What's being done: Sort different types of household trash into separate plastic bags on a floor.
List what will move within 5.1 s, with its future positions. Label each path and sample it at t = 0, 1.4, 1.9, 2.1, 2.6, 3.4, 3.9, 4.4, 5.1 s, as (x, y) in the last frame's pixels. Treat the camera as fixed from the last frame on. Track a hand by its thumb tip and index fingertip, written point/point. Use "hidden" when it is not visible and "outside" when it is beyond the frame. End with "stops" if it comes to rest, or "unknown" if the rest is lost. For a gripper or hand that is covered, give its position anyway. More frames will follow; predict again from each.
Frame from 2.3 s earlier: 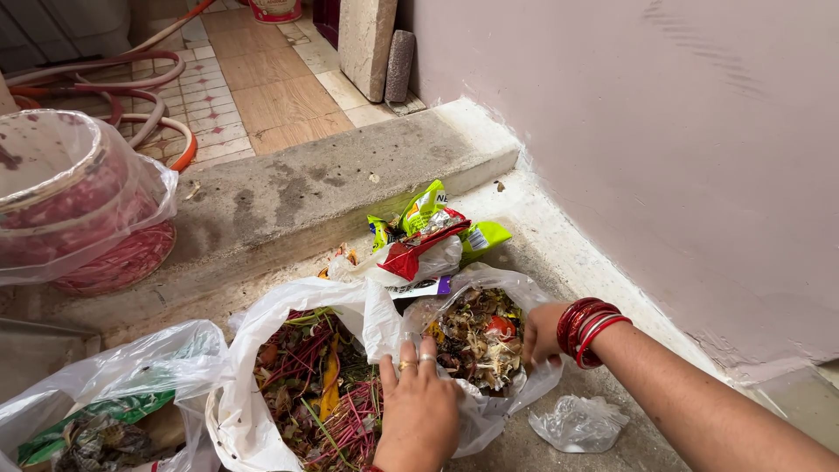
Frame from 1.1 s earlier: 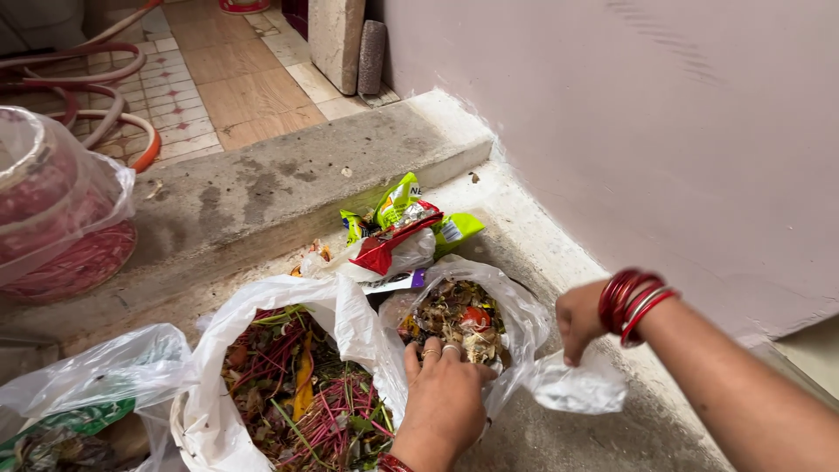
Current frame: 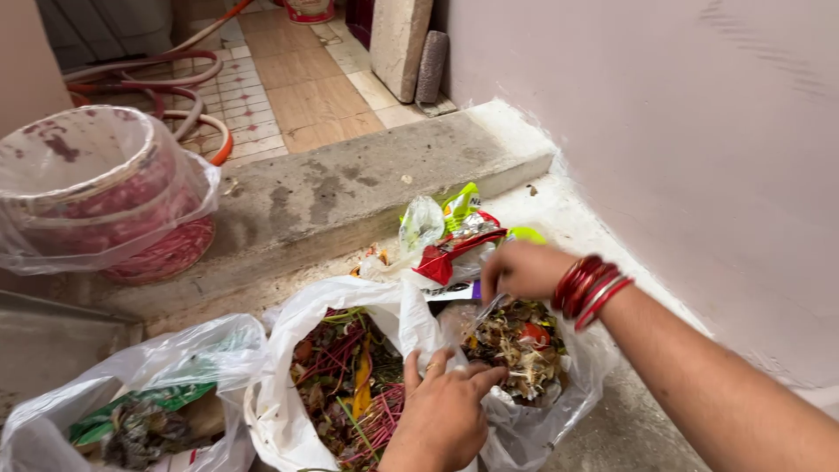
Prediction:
small white paper scrap: hidden (470, 317) (496, 336) (526, 334) (462, 342) (489, 346) (505, 347) (551, 355) hidden
small translucent bag of food scraps: (524, 361) (502, 365) (509, 362) (512, 358) (516, 364) (511, 363) (522, 366) (527, 367) (529, 363)
left hand: (468, 405)/(499, 373) (437, 392)/(410, 323) (437, 400)/(420, 321) (435, 401)/(424, 319) (441, 398)/(421, 320) (450, 402)/(453, 325) (451, 402)/(437, 327) (460, 412)/(428, 320) (445, 393)/(432, 335)
right hand: (506, 288)/(488, 300) (479, 321)/(475, 306) (504, 329)/(492, 325) (531, 333)/(532, 328) (472, 331)/(468, 331) (470, 328)/(476, 328) (522, 332)/(513, 330) (555, 354)/(559, 337) (462, 349)/(462, 344)

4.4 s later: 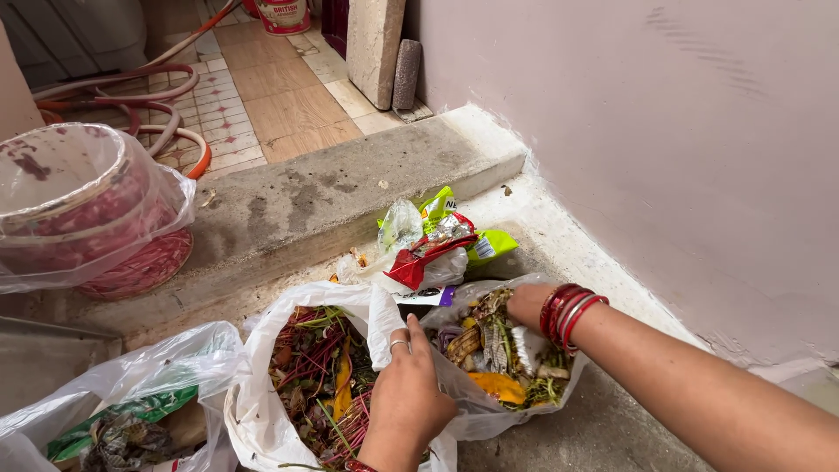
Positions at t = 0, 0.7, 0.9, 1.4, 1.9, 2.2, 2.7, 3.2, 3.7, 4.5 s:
small white paper scrap: (526, 347) hidden hidden hidden hidden hidden hidden (548, 310) (569, 289) (466, 268)
purple-stained small plastic pouch: hidden hidden hidden (478, 325) (465, 343) (469, 342) (466, 344) (488, 322) (499, 308) (384, 221)
left hand: (436, 405)/(403, 319) (421, 388)/(408, 333) (424, 390)/(408, 334) (432, 383)/(411, 308) (442, 388)/(428, 322) (434, 396)/(440, 341) (426, 392)/(438, 342) (428, 390)/(412, 327) (428, 396)/(407, 331) (425, 401)/(403, 338)
right hand: (529, 346)/(533, 330) (441, 347)/(441, 342) (453, 338)/(457, 336) (500, 298)/(499, 292) (495, 340)/(483, 312) (492, 330)/(475, 324) (476, 317)/(475, 316) (505, 283)/(501, 276) (523, 264)/(520, 268) (448, 244)/(450, 236)

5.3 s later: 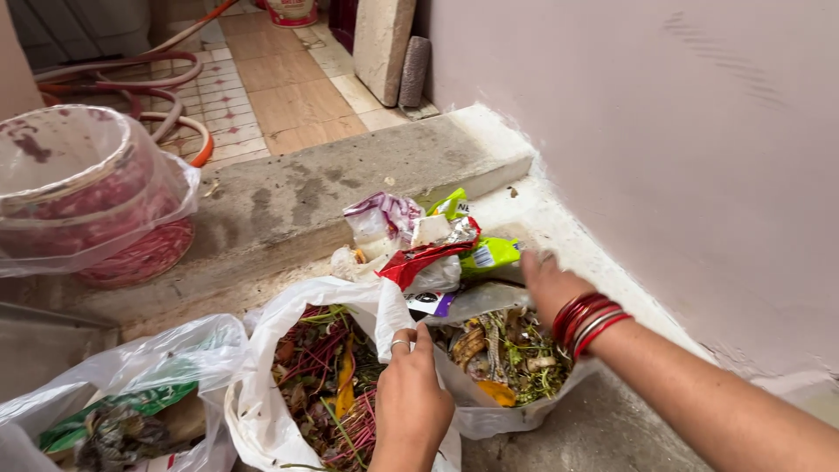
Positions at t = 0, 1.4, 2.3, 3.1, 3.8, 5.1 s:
crumpled yellow-stained plastic bag: hidden hidden (497, 330) (506, 332) (484, 362) (471, 341)
left hand: (429, 390)/(416, 326) (424, 366)/(414, 309) (435, 386)/(423, 311) (443, 398)/(421, 320) (441, 394)/(419, 317) (432, 401)/(408, 322)
right hand: (549, 305)/(532, 258) (468, 313)/(462, 313) (512, 307)/(523, 307) (547, 280)/(552, 293) (477, 344)/(472, 342) (479, 304)/(473, 301)

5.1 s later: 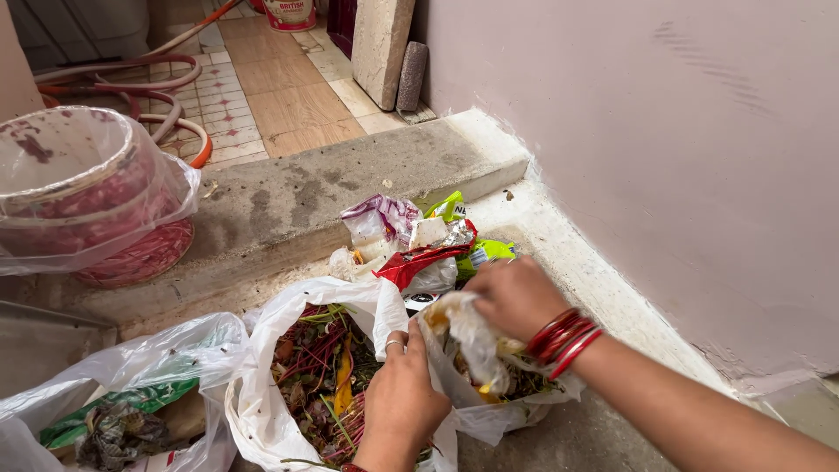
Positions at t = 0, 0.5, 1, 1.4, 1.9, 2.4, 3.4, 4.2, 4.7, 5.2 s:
crumpled yellow-stained plastic bag: (468, 338) (463, 352) (503, 360) (512, 357) (497, 242) (426, 230) (389, 238) stops
small translucent bag of food scraps: (502, 372) (493, 369) (494, 373) (499, 367) (505, 361) (493, 357) (492, 366) (499, 327) (491, 358) (492, 356)
left hand: (429, 398)/(406, 320) (427, 392)/(404, 319) (426, 394)/(404, 316) (434, 397)/(403, 319) (431, 393)/(402, 321) (422, 398)/(396, 324) (424, 355)/(407, 326) (408, 301)/(413, 267) (401, 378)/(421, 341) (413, 400)/(413, 328)
right hand: (476, 302)/(470, 299) (469, 353)/(473, 348) (517, 319)/(499, 316) (524, 315)/(503, 323) (515, 206)/(504, 207) (452, 200)/(440, 198) (420, 271)/(425, 251) (551, 268)/(513, 225) (487, 362)/(464, 341) (511, 311)/(499, 307)

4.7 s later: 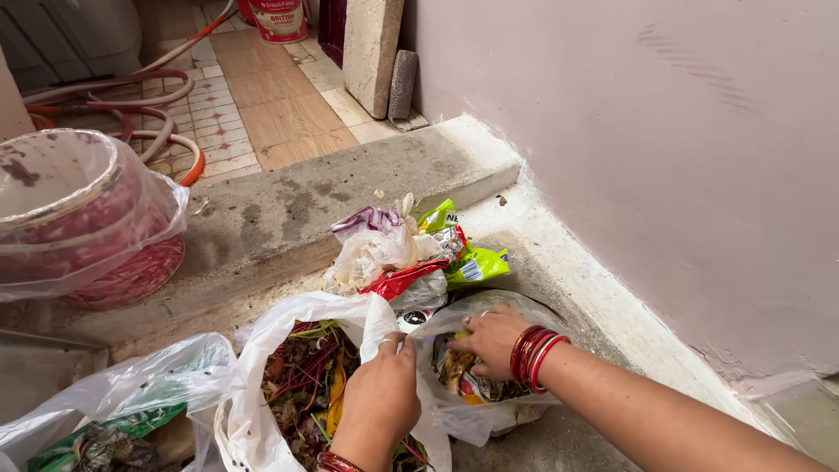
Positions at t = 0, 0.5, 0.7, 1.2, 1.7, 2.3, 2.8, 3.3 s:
left hand: (394, 390)/(414, 352) (406, 413)/(405, 339) (409, 412)/(404, 341) (414, 414)/(411, 339) (416, 417)/(409, 345) (411, 415)/(405, 344) (416, 414)/(409, 344) (423, 401)/(414, 324)
right hand: (481, 370)/(458, 349) (505, 318)/(492, 314) (491, 338)/(471, 339) (518, 327)/(501, 320) (481, 374)/(477, 348) (470, 352)/(459, 338) (478, 338)/(462, 335) (491, 311)/(486, 307)

